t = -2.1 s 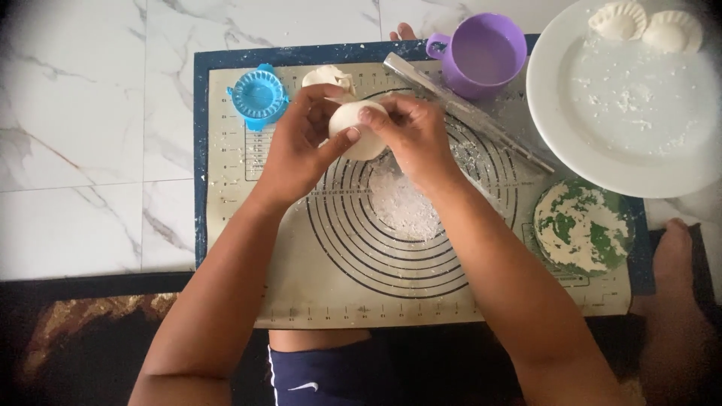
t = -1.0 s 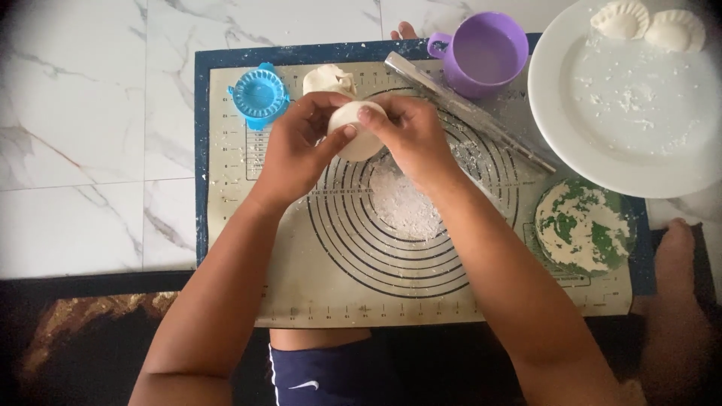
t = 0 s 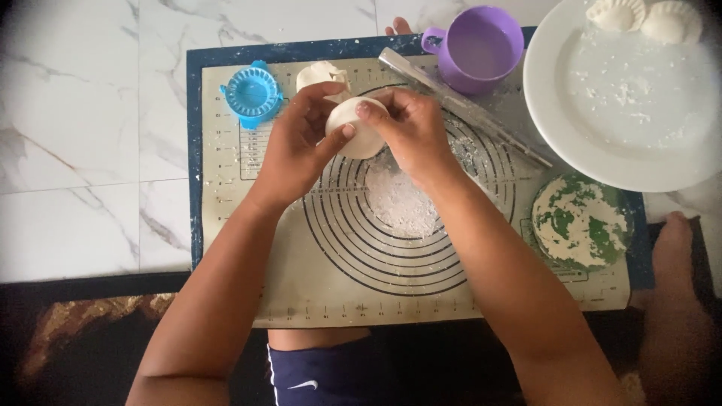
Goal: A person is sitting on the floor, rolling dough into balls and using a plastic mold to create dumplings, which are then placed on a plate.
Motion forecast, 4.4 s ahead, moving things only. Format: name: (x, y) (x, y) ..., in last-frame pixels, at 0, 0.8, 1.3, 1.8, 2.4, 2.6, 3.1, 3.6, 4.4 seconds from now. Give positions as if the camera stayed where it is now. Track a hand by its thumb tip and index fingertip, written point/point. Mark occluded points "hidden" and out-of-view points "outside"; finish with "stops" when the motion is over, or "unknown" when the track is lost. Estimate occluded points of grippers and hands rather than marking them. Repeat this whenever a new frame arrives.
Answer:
flat white dough disc: (357, 127) (354, 132) (356, 127) (357, 131) (359, 127) (358, 130) (352, 123) (381, 97) (386, 98)
left hand: (355, 132)/(341, 89) (356, 137)/(343, 95) (357, 141)/(336, 94) (356, 139)/(348, 101) (355, 141)/(343, 95) (355, 140)/(349, 101) (345, 131)/(329, 93) (304, 101)/(292, 71) (326, 116)/(321, 97)
right hand: (353, 108)/(359, 116) (352, 109)/(358, 124) (357, 107)/(358, 120) (353, 111)/(357, 122) (355, 104)/(362, 120) (351, 113)/(360, 119) (346, 131)/(357, 108) (388, 83)/(393, 70) (383, 98)/(396, 68)

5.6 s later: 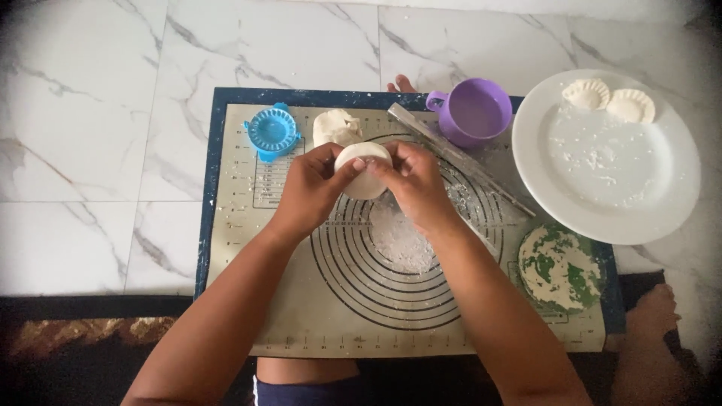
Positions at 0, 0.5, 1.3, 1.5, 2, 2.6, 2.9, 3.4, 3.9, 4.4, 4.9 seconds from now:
flat white dough disc: (363, 170) (359, 176) (367, 171) (368, 176) (369, 174) (374, 168) (374, 163) (374, 158) (378, 158) (369, 162) (366, 169)
right hand: (360, 160)/(364, 160) (366, 163)/(369, 159) (373, 150)/(371, 151) (369, 159)/(368, 161) (365, 159)/(368, 158) (374, 164)/(381, 148) (372, 167)/(386, 143) (366, 160)/(381, 138) (378, 155)/(393, 142) (365, 167)/(385, 138) (373, 161)/(376, 161)

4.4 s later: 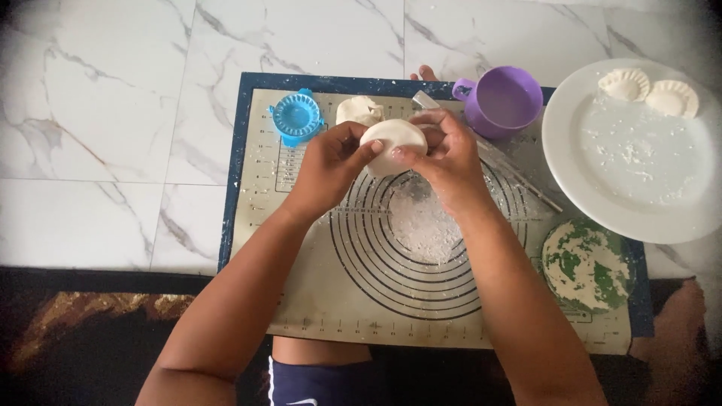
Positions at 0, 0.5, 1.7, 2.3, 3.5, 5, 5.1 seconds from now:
left hand: (380, 146)/(377, 141) (381, 147)/(379, 145) (391, 166)/(385, 154) (384, 151)/(382, 143) (384, 151)/(382, 148) stops
right hand: (389, 153)/(410, 124) (397, 147)/(400, 147) (408, 131)/(412, 139) (387, 158)/(397, 140) (394, 149)/(405, 118) (393, 150)/(404, 139) (394, 151)/(404, 140)

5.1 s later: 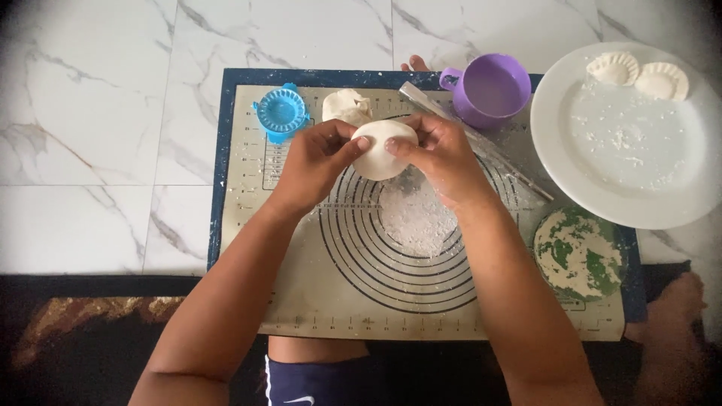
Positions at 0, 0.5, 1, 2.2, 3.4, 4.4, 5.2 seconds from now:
flat white dough disc: (382, 149) (381, 145) (384, 151) (382, 153) (387, 143) (394, 130) (413, 108)
blue plastic dumpling mold: (281, 112) (281, 112) (281, 112) (281, 112) (281, 112) (286, 113) (264, 89)
left hand: (367, 142)/(366, 142) (372, 149)/(366, 143) (373, 152)/(369, 149) (369, 145)/(366, 147) (373, 154)/(371, 143) (279, 85)/(285, 84) (251, 88)/(233, 74)
right hand: (382, 145)/(393, 134) (379, 144)/(392, 128) (381, 147)/(390, 127) (381, 153)/(389, 129) (384, 139)/(395, 111) (397, 129)/(406, 96) (471, 99)/(433, 67)

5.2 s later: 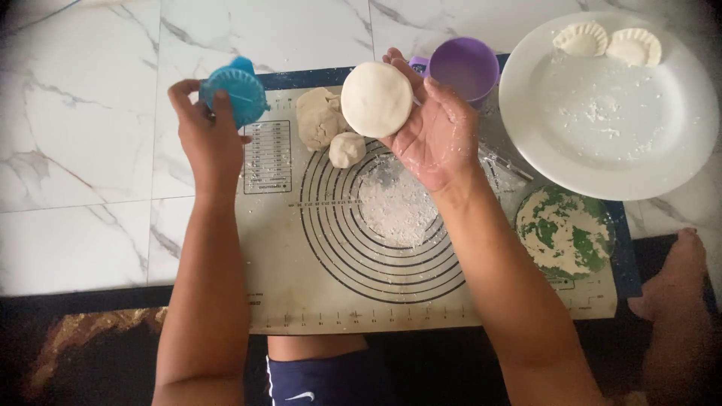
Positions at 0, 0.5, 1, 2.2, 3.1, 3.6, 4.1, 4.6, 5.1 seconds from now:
flat white dough disc: (376, 99) (395, 86) (359, 136) (356, 140) (355, 133) (353, 137) (344, 134) stops
blue plastic dumpling mold: (233, 96) (333, 119) (335, 150) (330, 142) (326, 138) (324, 141) (319, 139) (320, 138) (325, 147)
left hand: (218, 96)/(200, 84) (315, 140)/(314, 106) (334, 173)/(340, 119) (323, 165)/(336, 117) (312, 144)/(330, 117) (316, 155)/(333, 120) (321, 153)/(326, 117) (328, 161)/(330, 123) (338, 165)/(334, 134)
right hand: (430, 85)/(393, 56) (418, 103)/(420, 50) (368, 133)/(366, 96) (348, 142)/(355, 108) (360, 127)/(363, 110) (351, 135)/(352, 112) (324, 186)/(346, 109) (336, 167)/(341, 120) (339, 160)/(341, 132)

